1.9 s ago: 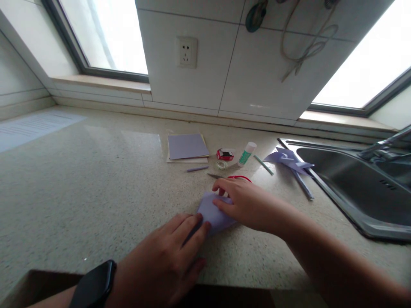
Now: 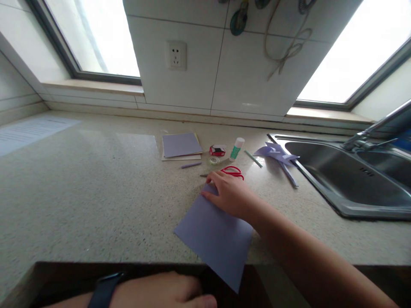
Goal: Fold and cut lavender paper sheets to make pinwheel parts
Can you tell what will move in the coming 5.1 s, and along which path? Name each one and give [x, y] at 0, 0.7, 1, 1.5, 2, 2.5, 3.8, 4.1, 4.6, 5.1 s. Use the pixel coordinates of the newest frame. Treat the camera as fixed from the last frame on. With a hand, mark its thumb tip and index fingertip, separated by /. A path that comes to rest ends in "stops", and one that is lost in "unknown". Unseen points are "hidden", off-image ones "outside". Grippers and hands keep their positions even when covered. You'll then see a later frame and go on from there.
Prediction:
lavender square paper sheet: [216, 234] [210, 219] [213, 216] [186, 210] [182, 196] [177, 192] [196, 193] stops
left hand: outside [209, 253]/[214, 242] [199, 231]/[205, 215] [178, 192]/[178, 179] [154, 174]/[175, 174] [174, 180]/[186, 173] [196, 195]/[200, 184] [196, 196]/[201, 185] [195, 196]/[202, 184] [195, 193]/[202, 184]
right hand: [205, 193]/[209, 184] [206, 200]/[204, 194] [213, 229]/[202, 210] [206, 245]/[187, 204] [209, 200]/[200, 198] [208, 197]/[204, 196] [206, 175]/[205, 179] stops

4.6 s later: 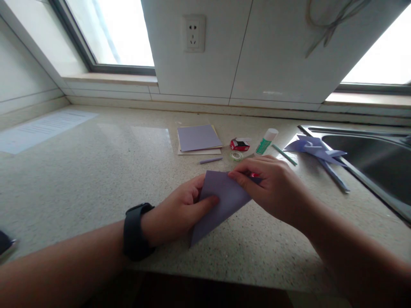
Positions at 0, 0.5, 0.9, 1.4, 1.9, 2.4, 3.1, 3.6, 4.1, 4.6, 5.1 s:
left hand: [222, 199]/[228, 184] [223, 195]/[228, 184] [222, 195]/[227, 184] [224, 195]/[228, 184] [223, 195]/[227, 183] [222, 193]/[227, 182] [220, 194]/[226, 181] [219, 193]/[226, 181] [218, 193]/[225, 180] [219, 193]/[226, 180] [217, 188]/[223, 178]
right hand: [232, 174]/[234, 180] [232, 172]/[234, 179] [232, 173]/[235, 179] [233, 174]/[235, 179] [234, 174]/[230, 174] [233, 176]/[228, 172] [233, 178]/[228, 175] [232, 178]/[228, 174] [233, 179]/[228, 174] [233, 179]/[229, 175] [237, 172]/[235, 166]

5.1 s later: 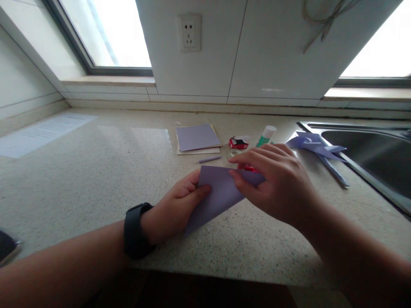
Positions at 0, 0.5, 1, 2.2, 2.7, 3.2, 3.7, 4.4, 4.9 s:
lavender square paper sheet: [217, 190] [212, 175] [211, 175] [213, 173] stops
left hand: [215, 187]/[222, 176] [202, 174]/[206, 159] [203, 173]/[206, 161] [204, 172]/[206, 163] [205, 172]/[206, 170] [202, 171]/[205, 171] [196, 165]/[197, 166] stops
right hand: [235, 170]/[232, 164] [235, 155]/[232, 158] [235, 156]/[233, 157] [240, 152]/[235, 151] [241, 153]/[236, 151] [241, 152]/[238, 151] stops

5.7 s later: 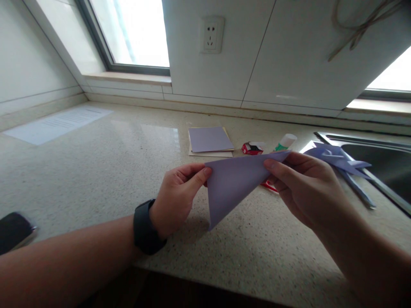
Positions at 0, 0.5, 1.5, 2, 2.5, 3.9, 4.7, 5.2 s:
right hand: [263, 159]/[260, 156] [264, 158]/[260, 157] [263, 158]/[262, 156] [263, 158]/[262, 157] [262, 159]/[261, 157] [294, 141]/[286, 143] [256, 161]/[251, 168] [252, 164]/[245, 167]

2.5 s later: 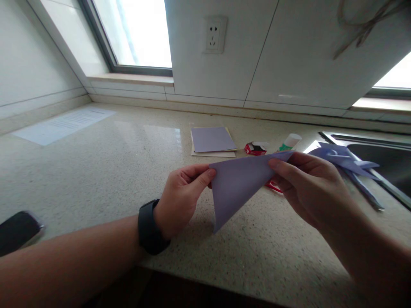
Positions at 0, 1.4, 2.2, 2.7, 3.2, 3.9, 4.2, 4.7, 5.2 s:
lavender square paper sheet: [236, 181] [239, 181] [237, 181] [238, 183] [250, 202] [233, 172] [228, 167] [224, 162] [221, 163]
left hand: [216, 171]/[218, 170] [215, 172]/[216, 171] [217, 170]/[217, 172] [219, 173]/[220, 176] [231, 186]/[228, 201] [220, 173]/[220, 187] [216, 168]/[215, 180] [212, 164]/[211, 172] [208, 162]/[206, 169]
right hand: [267, 159]/[265, 158] [299, 141]/[291, 143] [261, 161]/[255, 168] [256, 165]/[249, 167] [253, 169]/[248, 172] [237, 181]/[234, 192] [237, 184]/[238, 196] [240, 188]/[242, 197] [242, 194]/[239, 193]

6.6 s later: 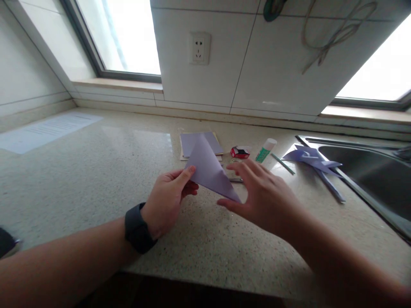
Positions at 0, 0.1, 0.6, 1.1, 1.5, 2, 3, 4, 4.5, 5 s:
lavender square paper sheet: [209, 169] [207, 168] [218, 204] [219, 205] [218, 205] [220, 202] [214, 215] [236, 215] [236, 218] [279, 299]
left hand: [198, 167]/[198, 177] [201, 170]/[203, 181] [210, 206]/[215, 191] [227, 262]/[230, 227] [236, 303]/[225, 227] [223, 262]/[223, 230] [190, 287]/[189, 248] [234, 297]/[226, 247] [234, 296]/[229, 248] [245, 279]/[244, 229]
right hand: [221, 196]/[229, 171] [222, 192]/[221, 179] [239, 202]/[229, 190] [241, 205]/[242, 197] [241, 203]/[239, 197] [214, 306]/[210, 220] [247, 299]/[247, 212] [264, 290]/[273, 233] [248, 285]/[243, 234] [283, 295]/outside

